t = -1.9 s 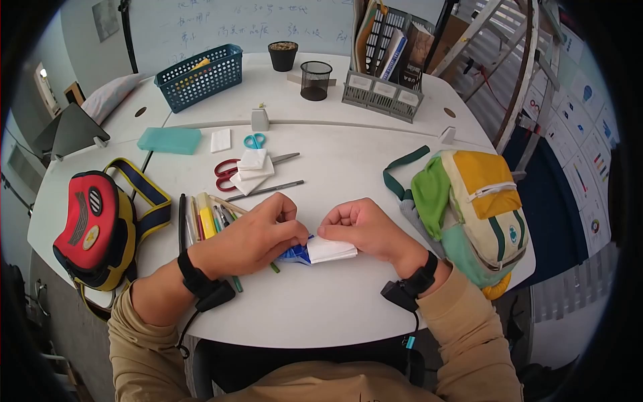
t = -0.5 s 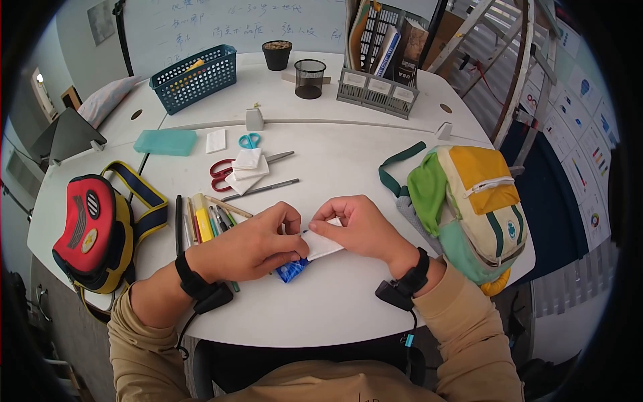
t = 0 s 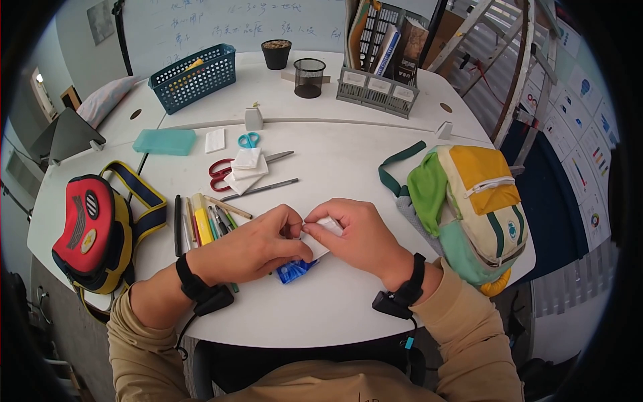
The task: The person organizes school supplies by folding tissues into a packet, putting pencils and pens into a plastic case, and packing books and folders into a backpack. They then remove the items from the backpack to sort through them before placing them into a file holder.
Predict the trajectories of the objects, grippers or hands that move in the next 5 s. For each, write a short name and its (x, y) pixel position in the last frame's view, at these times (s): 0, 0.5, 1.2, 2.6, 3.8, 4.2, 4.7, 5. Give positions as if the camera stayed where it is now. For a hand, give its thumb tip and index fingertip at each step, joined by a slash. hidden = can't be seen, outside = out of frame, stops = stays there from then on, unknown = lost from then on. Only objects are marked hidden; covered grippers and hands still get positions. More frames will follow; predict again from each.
blue tissue packet: (294, 269) (292, 265) (284, 239) (274, 218) (280, 229) (279, 222) stops
folded white tissue: (320, 237) (320, 243) (314, 231) (306, 216) (302, 229) (296, 221) (295, 214) (298, 214)
left hand: (294, 263)/(308, 261) (294, 259)/(303, 254) (290, 258)/(295, 216) (290, 242)/(284, 198) (296, 252)/(293, 207) (292, 242)/(287, 202) (292, 243)/(291, 214) (289, 241)/(291, 221)
right hand: (311, 227)/(311, 221) (309, 232)/(311, 229) (312, 221)/(313, 216) (319, 207)/(324, 209) (305, 222)/(313, 210) (310, 219)/(313, 220) (317, 214)/(315, 211) (318, 215)/(317, 212)

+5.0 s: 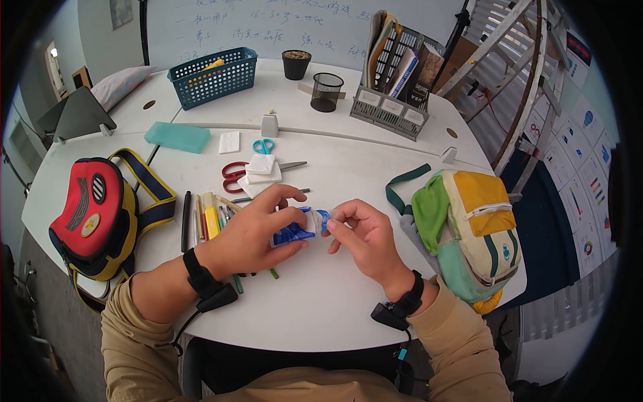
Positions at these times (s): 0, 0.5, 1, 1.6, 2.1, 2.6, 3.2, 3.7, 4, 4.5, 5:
folded white tissue: (261, 165) (261, 165) (261, 165) (261, 165) (261, 165) (261, 165) (259, 164) (302, 149) (354, 201) (327, 222) (310, 225)
left hand: (300, 247)/(304, 228) (299, 250)/(306, 235) (298, 245)/(306, 235) (291, 249)/(306, 237) (291, 243)/(306, 227) (293, 246)/(298, 234) (263, 195)/(259, 174) (285, 217)/(288, 167) (311, 276)/(337, 217) (304, 233)/(298, 181) (304, 230)/(300, 221)
right hand: (330, 224)/(329, 222) (328, 225)/(328, 225) (327, 224)/(327, 226) (326, 225)/(329, 228) (322, 229)/(325, 232) (329, 220)/(325, 212) (333, 217)/(335, 201) (337, 212)/(339, 196) (338, 218)/(337, 194) (339, 230)/(328, 221) (315, 243)/(330, 208)

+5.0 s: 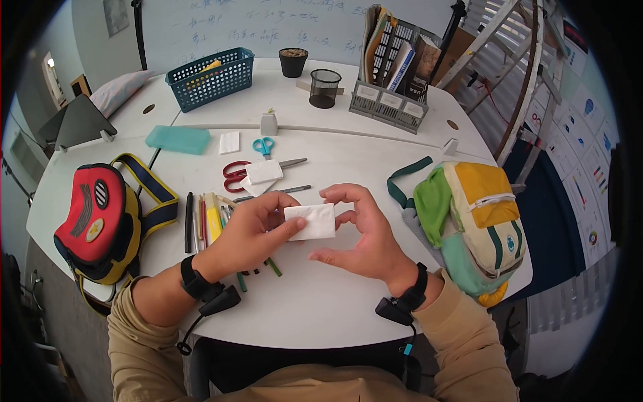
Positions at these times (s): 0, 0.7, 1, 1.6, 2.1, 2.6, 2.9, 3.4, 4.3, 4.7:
blue tissue packet: (288, 224) (288, 224) (288, 224) (292, 230) (293, 233) (294, 233) (292, 232) (294, 234) (297, 228) (300, 237)
folded white tissue: (310, 221) (310, 224) (311, 211) (326, 230) (321, 231) (318, 232) (319, 230) (318, 231) (314, 230) (311, 234)
left hand: (305, 226)/(301, 218) (299, 218)/(293, 216) (291, 236)/(289, 204) (294, 247)/(301, 216) (296, 252)/(304, 216) (296, 252)/(303, 213) (292, 249)/(297, 212) (297, 253)/(304, 218) (299, 253)/(322, 214) (293, 251)/(319, 223)
right hand: (316, 239)/(329, 204) (319, 237)/(321, 225) (324, 223)/(323, 214) (333, 234)/(330, 231) (327, 237)/(323, 229) (322, 237)/(317, 225) (332, 220)/(337, 214) (326, 222)/(334, 220) (325, 221)/(325, 228) (328, 219)/(327, 227)

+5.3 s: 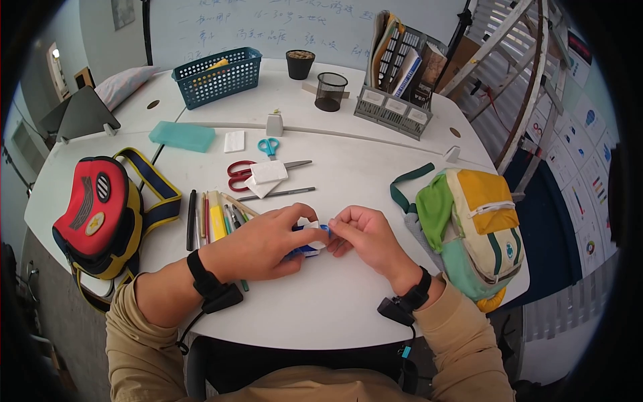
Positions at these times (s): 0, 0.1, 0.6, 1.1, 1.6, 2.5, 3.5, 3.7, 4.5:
left hand: (296, 259)/(324, 242) (297, 259)/(321, 243) (298, 258)/(314, 236) (297, 257)/(315, 235) (295, 253)/(318, 232) (294, 248)/(312, 226) (258, 187)/(257, 177) (259, 186)/(256, 177) (262, 178)/(264, 174)
right hand: (331, 222)/(329, 230) (331, 222)/(330, 230) (334, 219)/(333, 228) (332, 222)/(333, 228) (334, 221)/(333, 226) (331, 224)/(335, 226) (339, 211)/(343, 214) (339, 211)/(342, 213) (341, 209)/(346, 208)

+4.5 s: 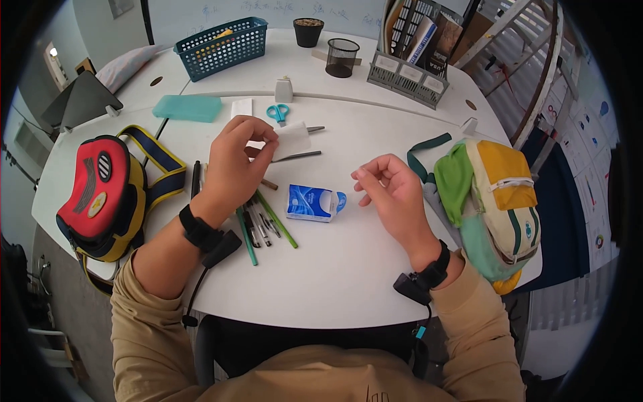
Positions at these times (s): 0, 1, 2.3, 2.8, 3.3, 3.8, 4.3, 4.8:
folded white tissue: (290, 138) (338, 185) (340, 195) (338, 199) (338, 200) (341, 199) (336, 201) (333, 202)
left hand: (271, 143)/(272, 138) (319, 201)/(323, 190) (309, 221)/(318, 192) (309, 220)/(317, 188) (311, 222)/(318, 187) stops
right hand: (357, 176)/(362, 174) (344, 199)/(352, 187) (353, 205)/(357, 197) (344, 207)/(347, 198) (339, 210)/(341, 197) (347, 195)/(357, 194) stops

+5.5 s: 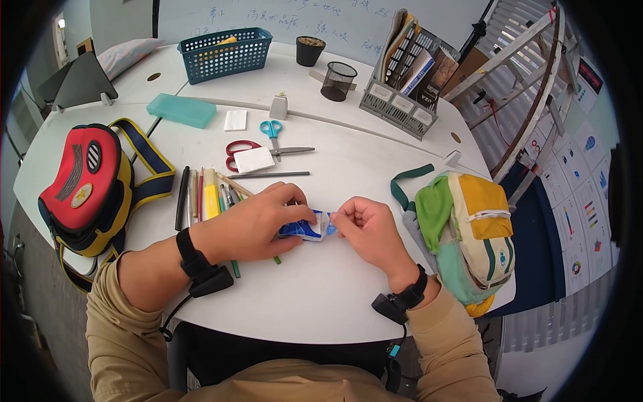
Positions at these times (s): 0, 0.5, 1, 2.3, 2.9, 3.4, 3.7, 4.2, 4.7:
folded white tissue: (254, 160) (254, 160) (254, 160) (326, 217) (332, 217) (331, 219) (334, 223) (339, 228) (342, 229)
left hand: (296, 244)/(312, 224) (297, 246)/(315, 230) (302, 248)/(316, 216) (307, 226)/(311, 217) (302, 240)/(310, 206) (301, 242)/(309, 225) (299, 243)/(309, 226) (303, 248)/(312, 222) (302, 251)/(316, 229)
right hand: (332, 215)/(336, 224) (331, 214)/(336, 223) (330, 214)/(335, 220) (323, 233)/(333, 203) (348, 224)/(353, 218) (345, 224)/(350, 219) (346, 227)/(351, 222) (344, 234)/(342, 229) (346, 232)/(345, 228)

